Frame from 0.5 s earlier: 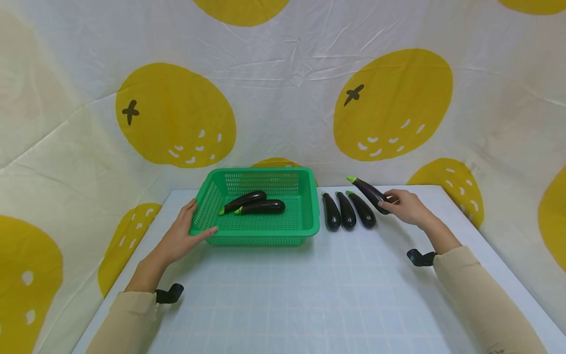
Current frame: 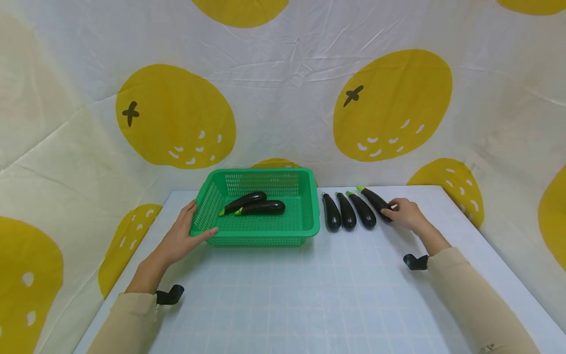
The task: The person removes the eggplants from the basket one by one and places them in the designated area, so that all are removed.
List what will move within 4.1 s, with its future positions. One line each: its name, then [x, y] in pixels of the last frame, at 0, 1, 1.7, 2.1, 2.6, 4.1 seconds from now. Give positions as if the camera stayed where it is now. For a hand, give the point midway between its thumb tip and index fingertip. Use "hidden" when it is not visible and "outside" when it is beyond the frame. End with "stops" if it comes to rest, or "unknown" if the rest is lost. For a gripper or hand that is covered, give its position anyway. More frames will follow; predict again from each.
right hand: [388, 209] [390, 207] [343, 195] [315, 196] [287, 195] [267, 206]

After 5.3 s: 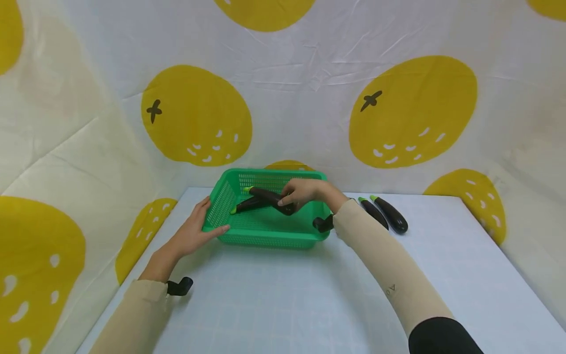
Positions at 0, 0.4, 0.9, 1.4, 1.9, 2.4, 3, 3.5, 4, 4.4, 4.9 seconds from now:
dark purple eggplant with green stem: [272, 199] [282, 200] [290, 212] [300, 212] [323, 215] [348, 216] [387, 204] [407, 203] [408, 208] [407, 210] [407, 213]
right hand: [279, 204] [289, 206] [298, 221] [309, 221] [333, 227] [358, 229] [398, 216] [420, 212] [421, 216] stops

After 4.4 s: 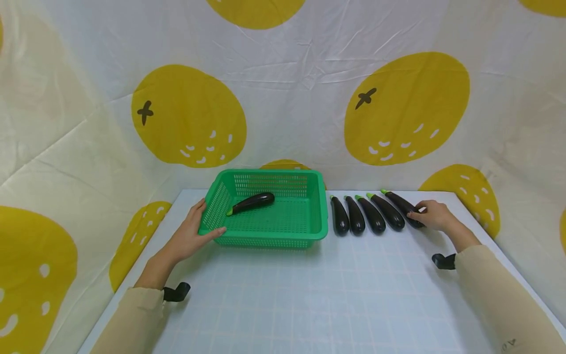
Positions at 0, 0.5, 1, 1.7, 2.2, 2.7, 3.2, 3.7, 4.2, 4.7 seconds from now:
right hand: [417, 214] [417, 215] [419, 213] [390, 207] [362, 207] [339, 210] [314, 215] [279, 212] [254, 200] [257, 194]

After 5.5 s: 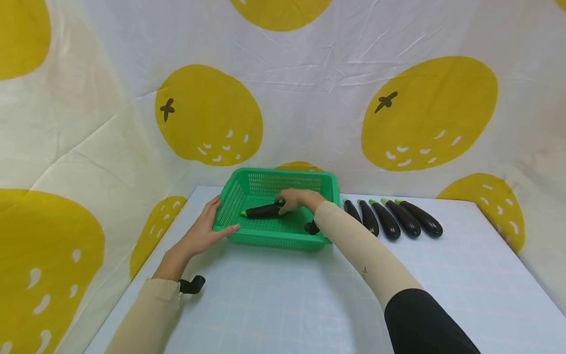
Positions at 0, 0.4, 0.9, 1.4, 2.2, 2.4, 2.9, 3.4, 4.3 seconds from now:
dark purple eggplant with green stem: [266, 210] [269, 212] [272, 212] [274, 204] [299, 195] [314, 198] [338, 208] [377, 209] [448, 208]
right hand: [275, 210] [277, 211] [279, 214] [280, 211] [303, 202] [318, 206] [343, 220] [382, 219] [459, 218]

